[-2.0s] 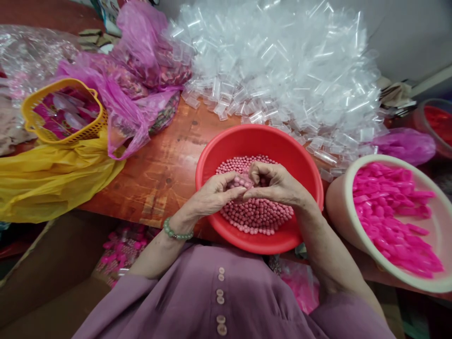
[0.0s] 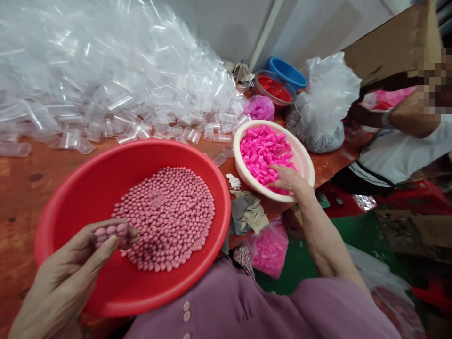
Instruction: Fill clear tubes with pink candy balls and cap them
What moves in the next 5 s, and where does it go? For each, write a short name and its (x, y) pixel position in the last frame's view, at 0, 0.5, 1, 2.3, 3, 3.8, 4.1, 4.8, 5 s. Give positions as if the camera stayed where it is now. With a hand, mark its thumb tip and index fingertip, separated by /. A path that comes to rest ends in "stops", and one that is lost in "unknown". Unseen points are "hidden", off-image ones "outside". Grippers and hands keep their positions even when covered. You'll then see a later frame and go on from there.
clear tube of pink candy balls: (112, 234) (110, 236) (107, 236) (94, 246) (60, 245) (95, 247) (115, 248) (105, 248) (85, 254)
handful of bright pink caps: hidden (274, 174) (286, 158) (148, 199) (135, 194) stops
bright pink cap: hidden hidden hidden hidden (163, 185) (121, 226) (113, 236) (102, 240) (96, 237)
left hand: (125, 234)/(124, 227) (121, 236)/(124, 226) (117, 236)/(122, 225) (105, 247)/(117, 236) (76, 239)/(81, 227) (119, 241)/(118, 233) (136, 249)/(143, 235) (119, 240)/(135, 234) (88, 239)/(111, 238)
right hand: (269, 184)/(268, 168) (269, 179)/(268, 167) (275, 166)/(278, 153) (154, 209)/(161, 198) (162, 195)/(162, 184) (116, 225)/(111, 223) (113, 232)/(111, 233) (100, 240)/(113, 230) (99, 241)/(107, 218)

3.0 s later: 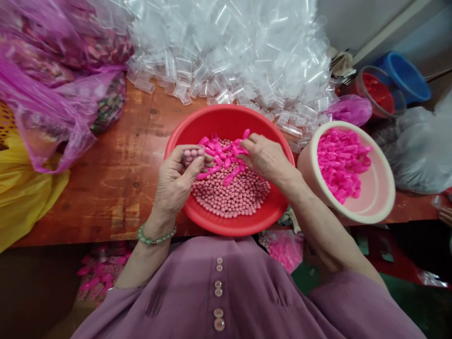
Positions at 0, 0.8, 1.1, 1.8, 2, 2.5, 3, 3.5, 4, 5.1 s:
clear tube of pink candy balls: (194, 157) (212, 169) (220, 176) (213, 174) (206, 171) (213, 172) (216, 171) (210, 172) (208, 175) (214, 172)
bright pink cap: (240, 150) (230, 163) (231, 166) (215, 167) (215, 162) (216, 165) (217, 162) (214, 162) (211, 162) (215, 162)
left hand: (205, 157)/(204, 152) (231, 172)/(224, 167) (237, 184)/(237, 177) (230, 171)/(228, 174) (218, 160)/(217, 169) (230, 176)/(229, 170) (228, 178)/(230, 170) (228, 170)/(223, 173) (224, 171)/(223, 176) (227, 173)/(230, 171)
right hand: (238, 157)/(238, 149) (234, 159)/(220, 158) (236, 162)/(227, 163) (219, 165)/(220, 164) (224, 164)/(221, 153) (221, 165)/(215, 160) (220, 164)/(219, 158) (209, 189)/(211, 156) (210, 185)/(203, 153) (219, 165)/(214, 158)

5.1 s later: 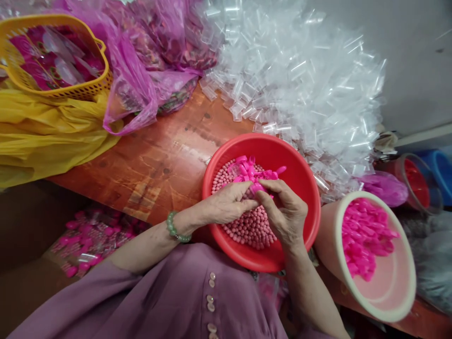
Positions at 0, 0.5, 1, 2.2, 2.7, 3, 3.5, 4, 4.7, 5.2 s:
clear tube of pink candy balls: (251, 195) (250, 196) (253, 195) (251, 197) (254, 196) (253, 200) (251, 196) (252, 199) (251, 208) hidden
left hand: (264, 203)/(266, 201) (260, 205)/(268, 200) (266, 201)/(270, 200) (274, 201)/(256, 208) (261, 205)/(269, 198) (260, 209)/(263, 206) (268, 205)/(267, 201) (273, 201)/(261, 211) (251, 179)/(259, 198) unknown
right hand: (259, 192)/(259, 183) (257, 195)/(257, 189) (261, 192)/(264, 186) (239, 205)/(255, 176) (262, 193)/(260, 187) (260, 196)/(255, 191) (259, 194)/(258, 183) (240, 206)/(255, 177) (243, 211)/(258, 184) (250, 210)/(244, 195)

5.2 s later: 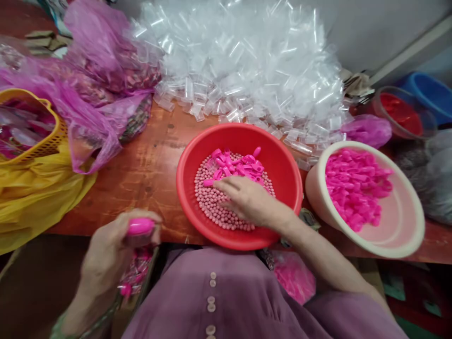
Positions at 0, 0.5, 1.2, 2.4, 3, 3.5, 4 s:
clear tube of pink candy balls: hidden hidden (208, 165) hidden hidden (210, 193) (216, 195)
right hand: (224, 198)/(215, 186) (216, 180)/(210, 178) (249, 173)/(247, 172) unknown

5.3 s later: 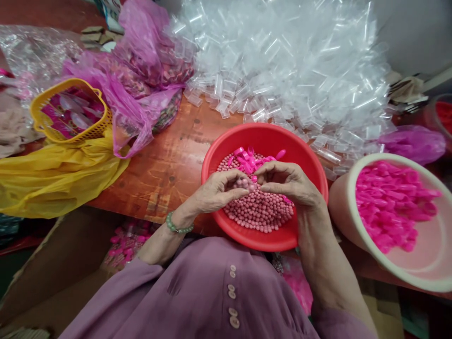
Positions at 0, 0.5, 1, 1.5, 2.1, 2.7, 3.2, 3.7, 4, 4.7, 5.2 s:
clear tube of pink candy balls: (244, 185) (244, 182) (239, 175) (239, 181) (240, 179) (236, 171) (233, 172) (236, 173) (239, 174) (248, 179) (243, 177)
bright pink cap: hidden hidden hidden hidden (271, 178) (261, 166) (275, 158) (252, 173) (252, 173) (267, 163) (251, 168)
left hand: (252, 192)/(251, 188) (252, 193)/(255, 180) (237, 162)/(248, 171) (248, 190)/(247, 180) (250, 188)/(249, 179) (242, 183)/(245, 167) (245, 181)/(246, 169) (247, 181)/(250, 171) (247, 182)/(250, 174) (254, 185)/(260, 180) (255, 184)/(256, 182)
right hand: (259, 190)/(255, 176) (248, 191)/(246, 177) (250, 206)/(253, 204) (252, 206)/(252, 211) (272, 183)/(268, 183) (257, 167)/(254, 163) (274, 159)/(275, 152) (253, 176)/(247, 171) (253, 175)/(245, 167) (266, 166)/(263, 156) (255, 171)/(247, 162)

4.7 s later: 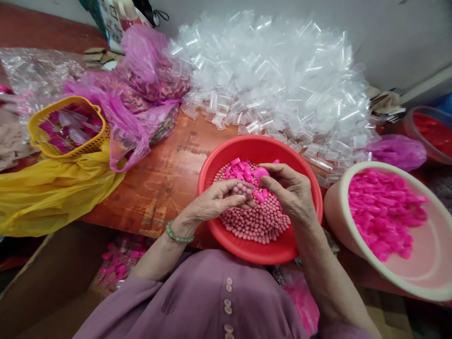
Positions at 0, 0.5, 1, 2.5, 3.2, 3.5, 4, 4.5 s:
clear tube of pink candy balls: (243, 190) (239, 188) (238, 188) (237, 201) (198, 227) (121, 307) hidden hidden
bright pink cap: (261, 174) (246, 180) (241, 179) (240, 186) (201, 213) (129, 290) hidden hidden
left hand: (249, 197)/(255, 191) (250, 195)/(251, 193) (249, 195)/(249, 194) (238, 174)/(252, 186) (195, 200)/(213, 219) (118, 254)/(116, 261) (188, 192)/(191, 191) (236, 141)/(215, 113)
right hand: (260, 178)/(257, 168) (249, 183)/(242, 174) (243, 181)/(239, 174) (231, 207)/(234, 177) (233, 233)/(230, 192) (245, 185)/(246, 183) (283, 152)/(276, 158) (280, 150)/(287, 130)

